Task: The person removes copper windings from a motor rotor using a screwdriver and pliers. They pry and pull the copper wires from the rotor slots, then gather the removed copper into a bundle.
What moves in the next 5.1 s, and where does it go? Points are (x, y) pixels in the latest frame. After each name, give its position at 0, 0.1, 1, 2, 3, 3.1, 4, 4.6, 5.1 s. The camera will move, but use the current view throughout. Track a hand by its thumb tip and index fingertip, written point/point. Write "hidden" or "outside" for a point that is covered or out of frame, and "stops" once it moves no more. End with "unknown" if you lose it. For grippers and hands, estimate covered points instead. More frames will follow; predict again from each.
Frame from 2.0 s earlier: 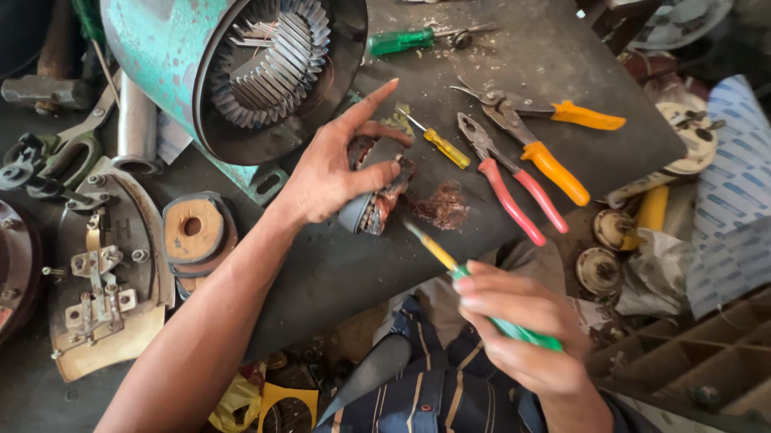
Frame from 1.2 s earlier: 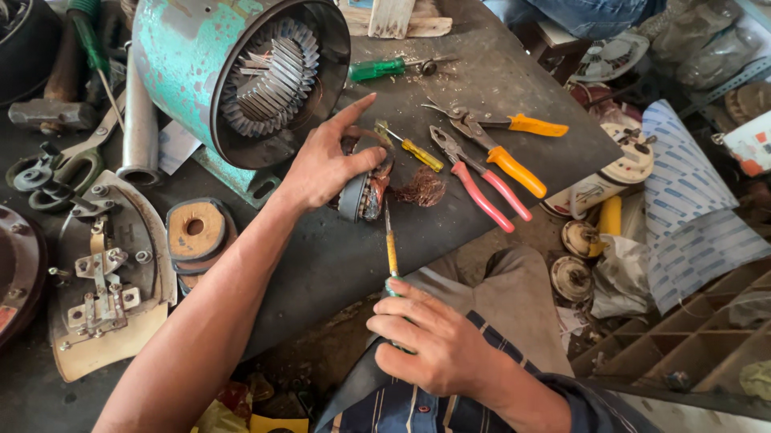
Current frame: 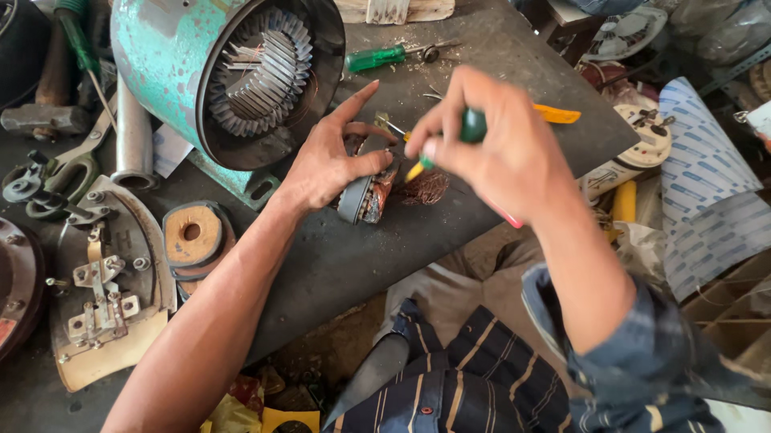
green-handled screwdriver with yellow-sleeved shaft: (434, 156) (433, 136) (414, 234) (465, 226) (415, 188) (419, 154) (467, 196) (490, 237) (487, 236)
small grey motor core with copper windings: (367, 183) (366, 183) (363, 191) (363, 190) (366, 187) (361, 186) (369, 189) (376, 196) (378, 197)
left hand: (386, 165)/(372, 79) (388, 165)/(372, 76) (380, 165)/(364, 80) (388, 186)/(406, 100) (391, 201)/(406, 106) (378, 191)/(394, 99) (387, 192)/(393, 95) (399, 192)/(415, 107) (399, 195)/(418, 111)
right hand: (432, 142)/(454, 133) (430, 109)/(448, 91) (416, 257)/(422, 275) (487, 243)/(524, 234) (421, 152)/(428, 155) (430, 91)/(442, 85) (476, 192)/(535, 162) (495, 247)/(553, 243) (492, 248)/(547, 246)

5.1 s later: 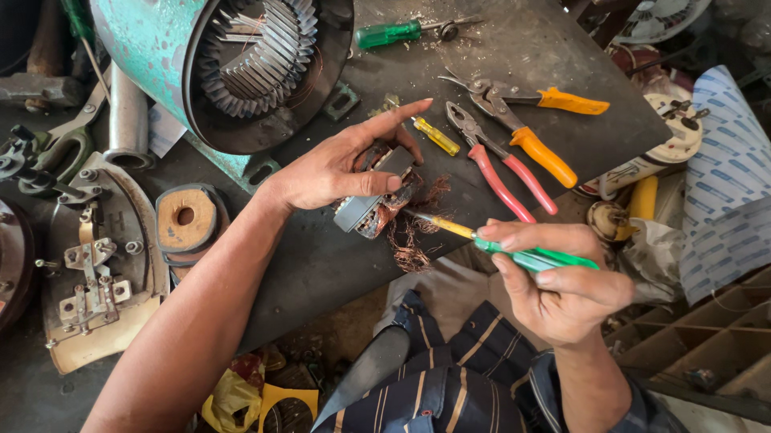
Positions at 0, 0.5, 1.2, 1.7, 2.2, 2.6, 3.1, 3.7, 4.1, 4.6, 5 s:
green-handled screwdriver with yellow-sleeved shaft: (492, 244) (466, 213) (480, 114) (462, 95) (465, 136) (454, 263) (531, 232) (494, 213) (482, 199) (454, 172) (485, 132)
small grey motor core with copper windings: (377, 192) (380, 194) (380, 175) (374, 167) (383, 168) (385, 181) (383, 179) (385, 176) (386, 173) (386, 169) (383, 163)
left hand: (400, 193)/(425, 99) (403, 197)/(429, 100) (400, 168)/(422, 72) (384, 167)/(396, 52) (393, 174)/(411, 50) (392, 187)/(424, 72) (405, 195)/(438, 96) (407, 192)/(440, 97) (402, 186)/(436, 96) (395, 193)/(433, 91) (392, 194)/(422, 81)
right hand: (496, 256)/(557, 261) (474, 221)/(509, 232) (484, 99)/(529, 49) (482, 14)/(488, 10) (480, 78)/(498, 67) (448, 303)/(465, 305) (577, 251)/(628, 246) (503, 231)/(574, 207) (474, 220)/(541, 192) (433, 200)/(491, 167) (517, 70)/(539, 75)

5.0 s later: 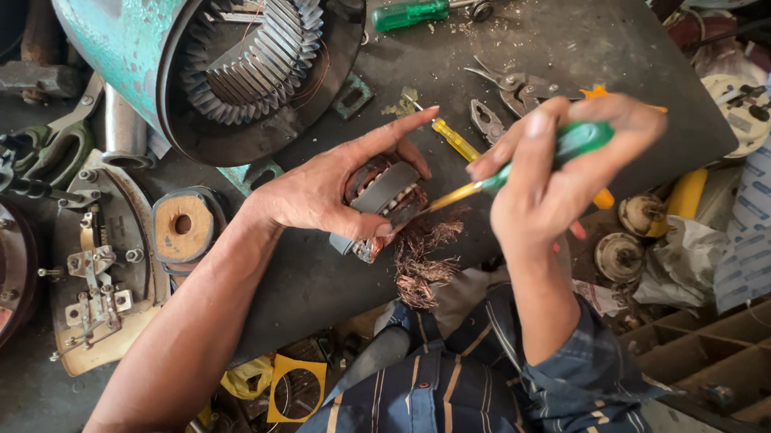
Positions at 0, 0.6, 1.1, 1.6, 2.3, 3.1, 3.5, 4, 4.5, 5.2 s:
green-handled screwdriver with yellow-sleeved shaft: (496, 182) (537, 248) (525, 252) (523, 204) (409, 337) (499, 340) (441, 341) (479, 325) (483, 296) (506, 213)
small grey motor core with copper windings: (381, 202) (385, 207) (384, 207) (386, 214) (386, 221) (370, 227) (370, 226) (371, 221) (371, 218) (375, 213)
left hand: (388, 238)/(430, 108) (398, 246)/(442, 111) (399, 240)/(440, 113) (405, 251)/(450, 122) (400, 255)/(452, 127) (379, 247)/(432, 138) (389, 250)/(438, 143) (387, 246)/(438, 131) (384, 249)/(441, 133) (384, 242)/(440, 129)
right hand: (542, 113)/(567, 123) (603, 266)/(648, 254) (589, 283)/(654, 273) (610, 180)/(641, 169) (362, 411)/(374, 407) (581, 377)/(668, 401) (467, 375)/(527, 402) (542, 385)/(583, 383) (569, 364)/(609, 349) (598, 183)/(597, 173)

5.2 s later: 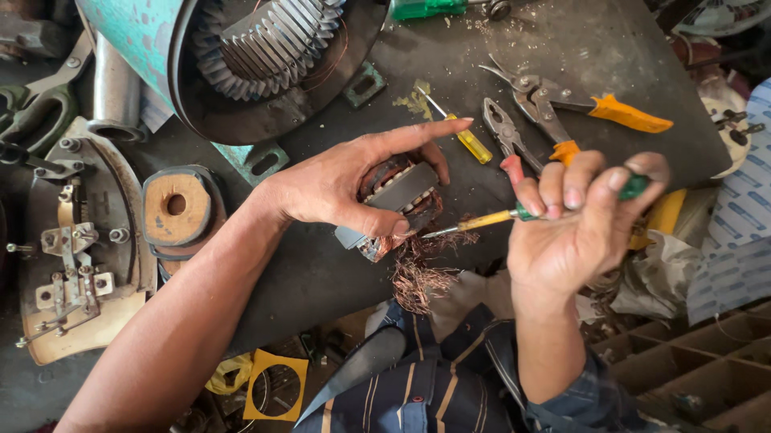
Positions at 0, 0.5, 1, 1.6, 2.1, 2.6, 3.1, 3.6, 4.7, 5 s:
green-handled screwdriver with yellow-sleeved shaft: (525, 212) (453, 320) (645, 278) (501, 174) stops
small grey motor core with copper windings: (392, 202) (394, 208) (383, 193) (387, 199) (392, 200) (376, 190) (381, 167) (383, 146) (391, 140) (392, 141)
tangled bundle of copper wire: (420, 272) (420, 272) (420, 272) (420, 272) (420, 272) (408, 262) (388, 226) (407, 144) (401, 125) (399, 122)
left hand: (401, 234)/(466, 119) (395, 241)/(473, 132) (393, 216)/(453, 112) (406, 238)/(462, 125) (407, 234)/(460, 107) (382, 212)/(444, 115) (386, 133)/(409, 73) (390, 215)/(416, 64) (383, 140)/(377, 23) (392, 144)/(392, 28)
right hand: (622, 186)/(621, 177) (430, 387)/(495, 415) (687, 296)/(720, 322) (453, 261)/(435, 234) (425, 267)/(426, 244) (439, 248)/(434, 237) (426, 226)/(419, 205) (418, 159)/(418, 138) (410, 136)/(423, 88) (416, 125)/(427, 90)

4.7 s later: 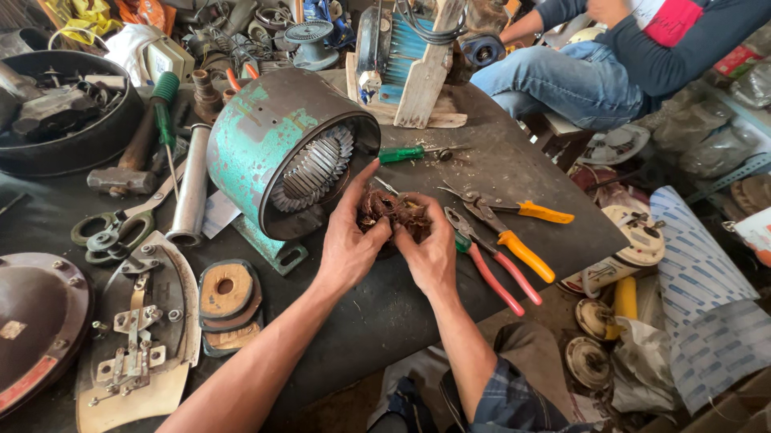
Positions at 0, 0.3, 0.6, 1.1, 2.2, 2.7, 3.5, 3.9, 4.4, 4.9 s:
small grey motor core with copper windings: (385, 231) (386, 231) (385, 232) (383, 228) (383, 228) (387, 232) (395, 258) (402, 294) stops
tangled bundle of copper wire: (395, 213) (394, 211) (396, 213) (423, 228) (421, 234) (398, 226) (409, 290) (431, 342) (460, 341) (454, 349)
left hand: (382, 226)/(376, 160) (389, 229)/(384, 163) (395, 232)/(382, 162) (371, 197)/(349, 152) (362, 215)/(370, 185) (368, 207)/(372, 188) (398, 222)/(408, 206) (424, 296)/(447, 251) (417, 282)/(438, 248) (413, 276)/(436, 230)
right hand: (399, 227)/(404, 196) (402, 219)/(407, 197) (407, 218)/(408, 200) (410, 229)/(411, 220) (412, 229)/(415, 221) (383, 240)/(399, 206) (391, 290)/(404, 277) (409, 345)/(420, 328) (432, 348)/(430, 336) (426, 356)/(424, 339)

